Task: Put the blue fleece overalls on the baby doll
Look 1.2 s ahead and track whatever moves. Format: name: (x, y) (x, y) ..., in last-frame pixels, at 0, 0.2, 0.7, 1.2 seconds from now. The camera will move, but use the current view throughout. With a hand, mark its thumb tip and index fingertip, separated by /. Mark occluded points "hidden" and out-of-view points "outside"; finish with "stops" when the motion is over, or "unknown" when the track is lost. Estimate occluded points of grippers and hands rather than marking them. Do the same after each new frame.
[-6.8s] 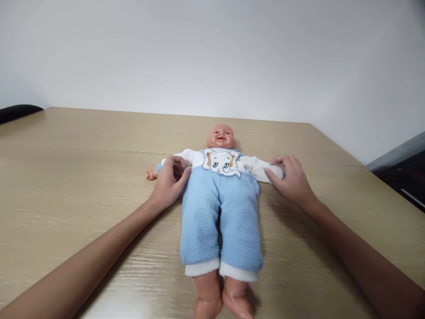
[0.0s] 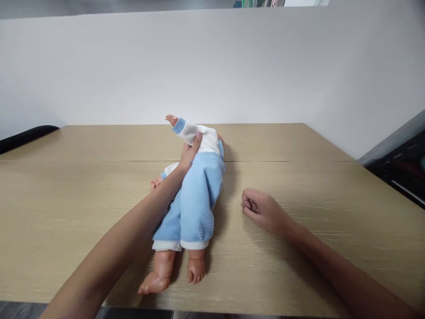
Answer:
baby doll in blue fleece overalls: (197, 184) (204, 185) (220, 193) (216, 194)
left hand: (204, 131)/(205, 134) (217, 136)/(216, 137) (240, 160)/(238, 155) (190, 159)/(197, 169)
right hand: (249, 208)/(252, 208) (248, 193)/(248, 186) unknown

